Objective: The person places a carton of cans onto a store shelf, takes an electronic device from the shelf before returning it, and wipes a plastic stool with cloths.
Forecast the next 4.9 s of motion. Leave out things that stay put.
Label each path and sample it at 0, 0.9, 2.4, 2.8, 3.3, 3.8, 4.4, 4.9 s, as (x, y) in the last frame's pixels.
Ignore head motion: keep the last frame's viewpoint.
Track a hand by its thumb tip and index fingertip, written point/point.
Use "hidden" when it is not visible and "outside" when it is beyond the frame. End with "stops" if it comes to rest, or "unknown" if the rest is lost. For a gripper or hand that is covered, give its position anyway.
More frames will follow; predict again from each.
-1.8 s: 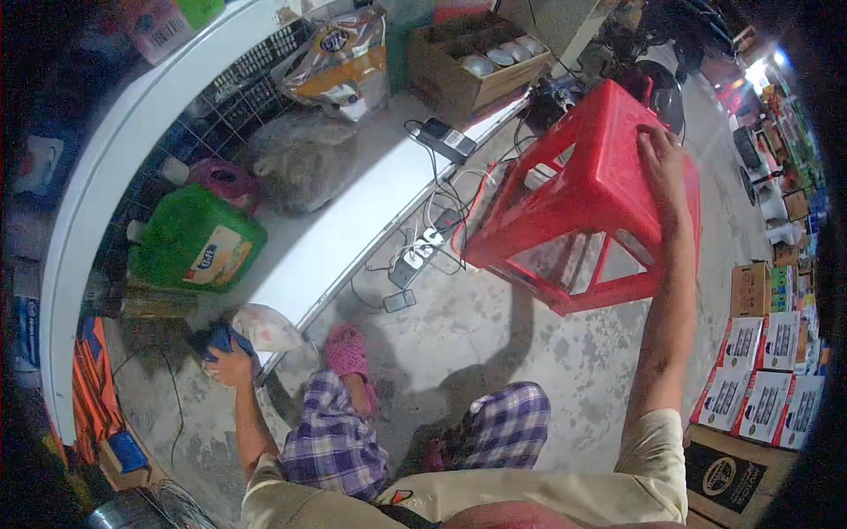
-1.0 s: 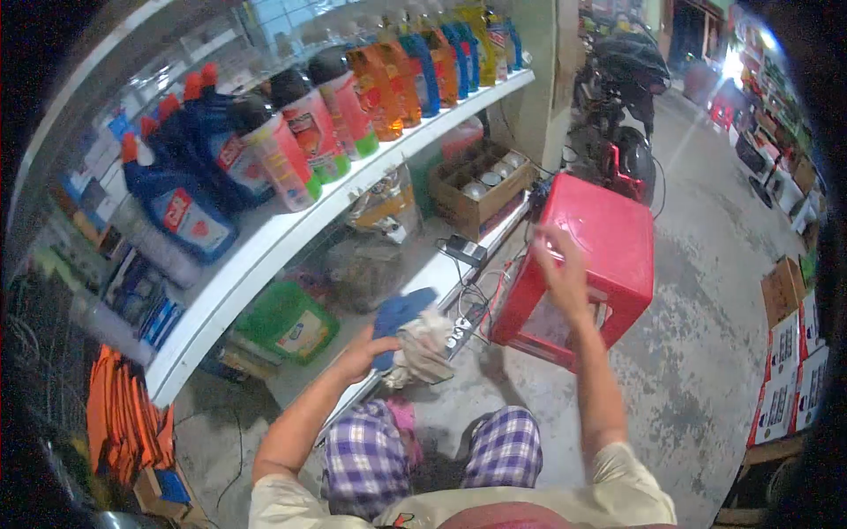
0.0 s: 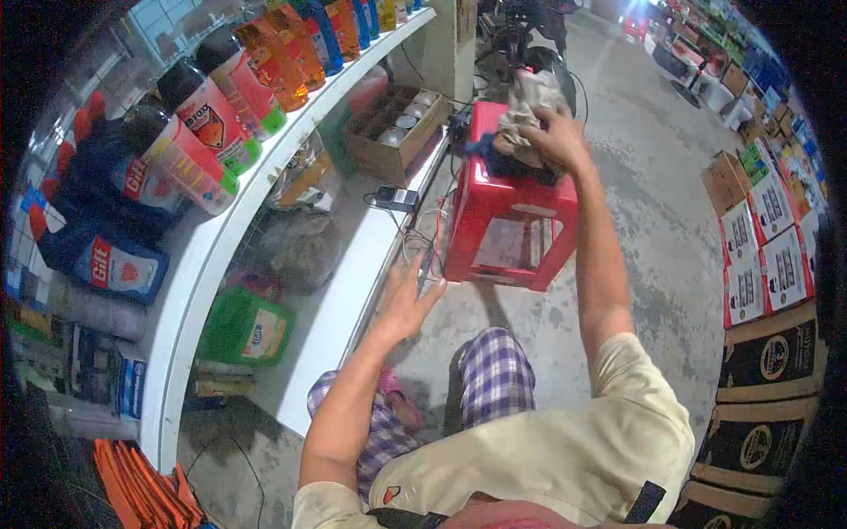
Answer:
bundle of beige and blue cloths: (524, 126) (536, 177) (498, 158) (464, 352) (788, 295) (755, 187) (692, 38) (677, 48)
left hand: (443, 287)/(418, 251) (473, 322)/(467, 294) (459, 336)/(457, 349) (451, 332)/(485, 347) (669, 307)/(674, 341) unknown
right hand: (521, 133)/(541, 112) (549, 196)/(545, 152) (495, 158)/(496, 140) (488, 324)/(480, 308) unknown

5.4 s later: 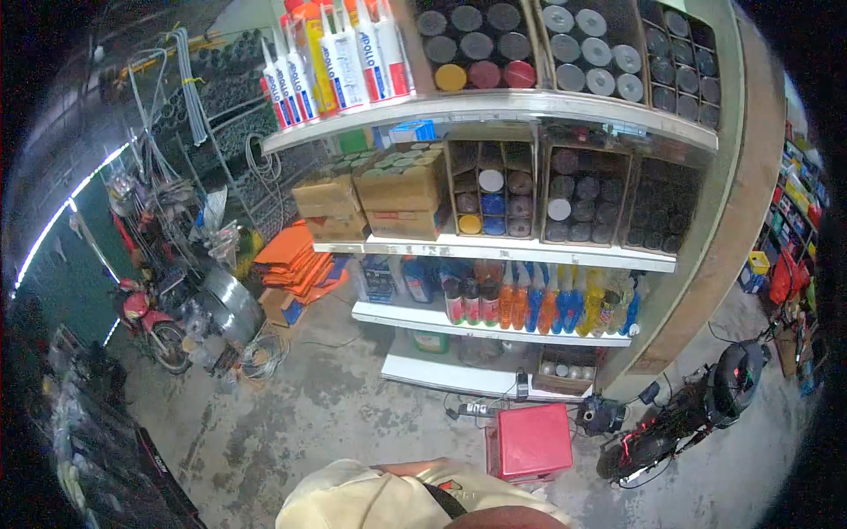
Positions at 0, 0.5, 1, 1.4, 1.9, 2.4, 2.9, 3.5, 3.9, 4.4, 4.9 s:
bundle of beige and blue cloths: (514, 469) (467, 461) (425, 452) (431, 392) (439, 246) (358, 251) (306, 265) (315, 321) (351, 399) (385, 488) outside
left hand: (456, 480)/(465, 477) (373, 472)/(371, 477) (332, 426)/(333, 430) (344, 411)/(347, 416) (348, 368)/(352, 371) (330, 339)/(330, 344) (313, 344)/(319, 349) (335, 320)/(344, 335) (370, 393)/(374, 406) (407, 470)/(403, 481) (472, 480)/(473, 483)
right hand: (533, 443)/(533, 436) (487, 478)/(493, 470) (436, 444)/(457, 447) (456, 379)/(447, 381) (442, 256)/(466, 250) (363, 262)/(379, 258) (317, 281)/(330, 275) (325, 325)/(333, 325) (367, 398)/(373, 397) (402, 489)/(411, 486) outside

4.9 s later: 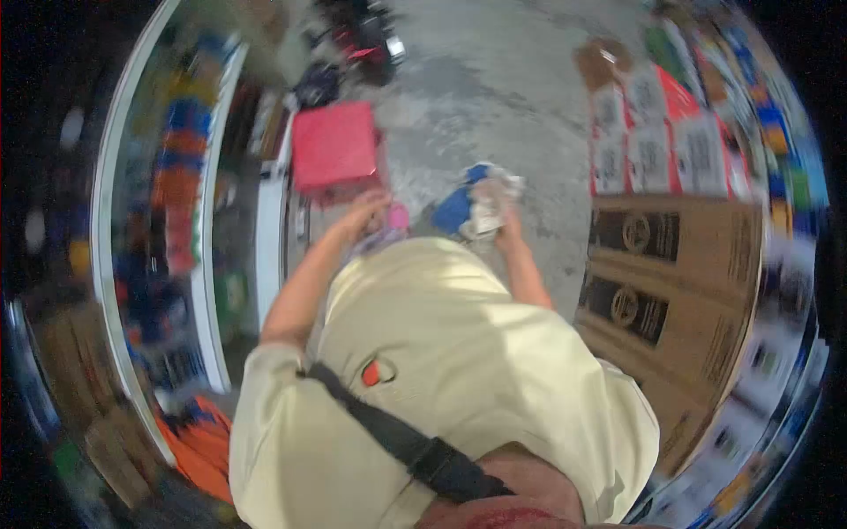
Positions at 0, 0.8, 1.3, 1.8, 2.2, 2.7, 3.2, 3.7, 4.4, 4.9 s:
bundle of beige and blue cloths: (476, 202) (479, 182) (345, 128) (342, 125) (344, 118) (342, 130) (336, 141) stops
thin metal wire hook: hidden hidden hidden hidden hidden (324, 255) (340, 263) (349, 344) (319, 415) (360, 518)
left hand: (384, 197)/(387, 197) (424, 293)/(420, 294) (397, 275)/(397, 280) (362, 263)/(349, 261) (351, 264)/(347, 265) (331, 270)/(331, 268) (352, 284)/(350, 281) (364, 292)/(362, 291) (321, 482)/(320, 470) outside
right hand: (497, 189)/(482, 185) (472, 166)/(467, 167) (350, 142)/(343, 122) (349, 135)/(342, 126) (352, 130)/(345, 126) (343, 142)/(342, 119) (342, 145)/(328, 122) (378, 266)/(360, 263) (367, 318)/(356, 318) (366, 455)/(358, 460)

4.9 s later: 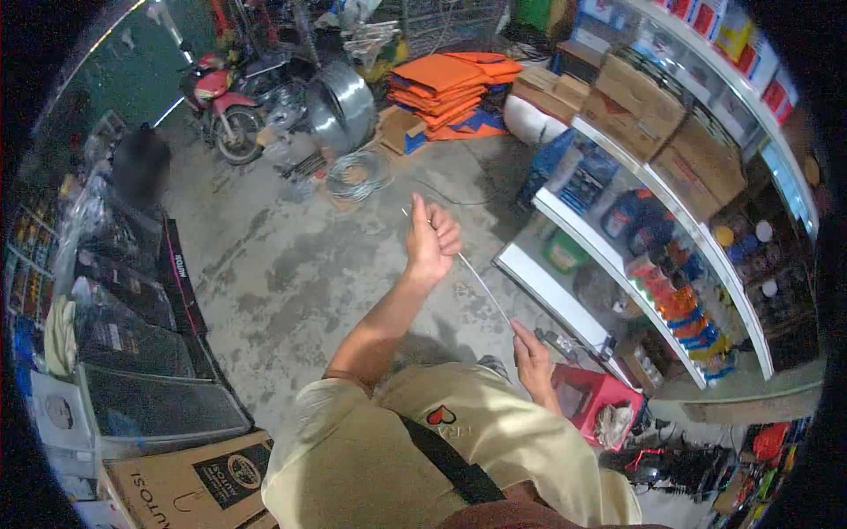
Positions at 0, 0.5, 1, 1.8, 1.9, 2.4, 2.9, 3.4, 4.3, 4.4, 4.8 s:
thin metal wire hook: (463, 262) (409, 155) (459, 81) (582, 39) (590, 42) hidden hidden hidden hidden hidden hidden
left hand: (417, 193)/(433, 226) (385, 139)/(403, 143) (455, 81)/(463, 95) (574, 42)/(577, 45) (583, 42)/(585, 45) (599, 34)/(602, 37) (622, 40)/(621, 41) (611, 55)/(611, 58) (614, 61)/(610, 62) (612, 63)/(608, 62) (556, 123)/(548, 123)
right hand: (517, 341)/(513, 325) (465, 204)/(459, 200) (485, 156)/(481, 151) (532, 123)/(535, 120) (530, 121)/(531, 119) (543, 143)/(545, 143) (542, 143)/(544, 144) (542, 156)/(543, 158) (515, 209)/(518, 210) (511, 214)/(514, 215) (513, 237)/(512, 239)

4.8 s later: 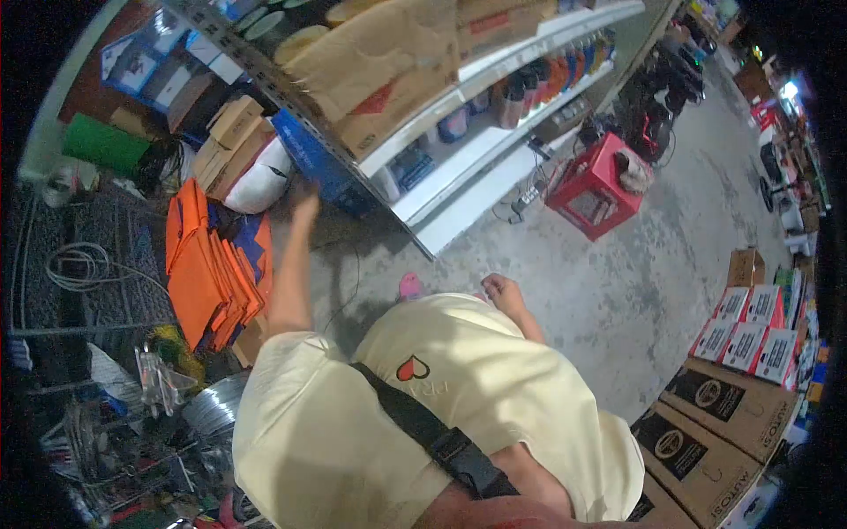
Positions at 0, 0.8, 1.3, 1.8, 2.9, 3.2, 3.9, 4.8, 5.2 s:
bundle of beige and blue cloths: (631, 172) (631, 172) (631, 172) (632, 170) (661, 215) (684, 246) (746, 237) (759, 186) (757, 175)
left hand: (317, 181)/(310, 191) (605, 213)/(610, 231) (501, 206)/(495, 210) (579, 188)/(573, 188) (650, 216)/(642, 220) (706, 232)/(704, 235) (766, 233)/(767, 242) (767, 179)/(769, 186) (772, 165)/(771, 170)
right hand: (488, 285)/(487, 284) (594, 257)/(604, 239) (637, 242)/(637, 236) (641, 170)/(650, 161) (688, 199)/(676, 198) (719, 228)/(704, 227) (768, 228)/(761, 224) (779, 180)/(774, 177) (773, 165)/(766, 163)

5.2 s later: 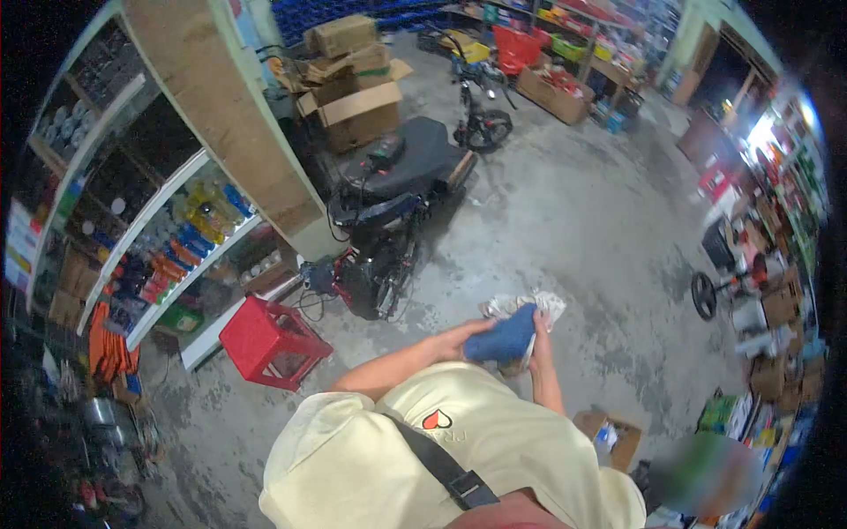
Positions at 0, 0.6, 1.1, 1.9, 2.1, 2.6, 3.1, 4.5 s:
bundle of beige and blue cloths: (516, 331) (488, 292) (373, 299) (542, 278) (538, 321) (465, 406) (437, 528) outside
left hand: (493, 322)/(505, 331) (425, 318)/(425, 322) (349, 317)/(371, 310) (509, 286)/(514, 287) (510, 309)/(515, 313) (469, 374)/(471, 382) (448, 495)/(449, 495) outside
right hand: (539, 312)/(529, 305) (512, 272)/(500, 275) (378, 287)/(372, 285) (535, 282)/(516, 285) (531, 317)/(527, 313) (449, 507)/(459, 509) outside unknown

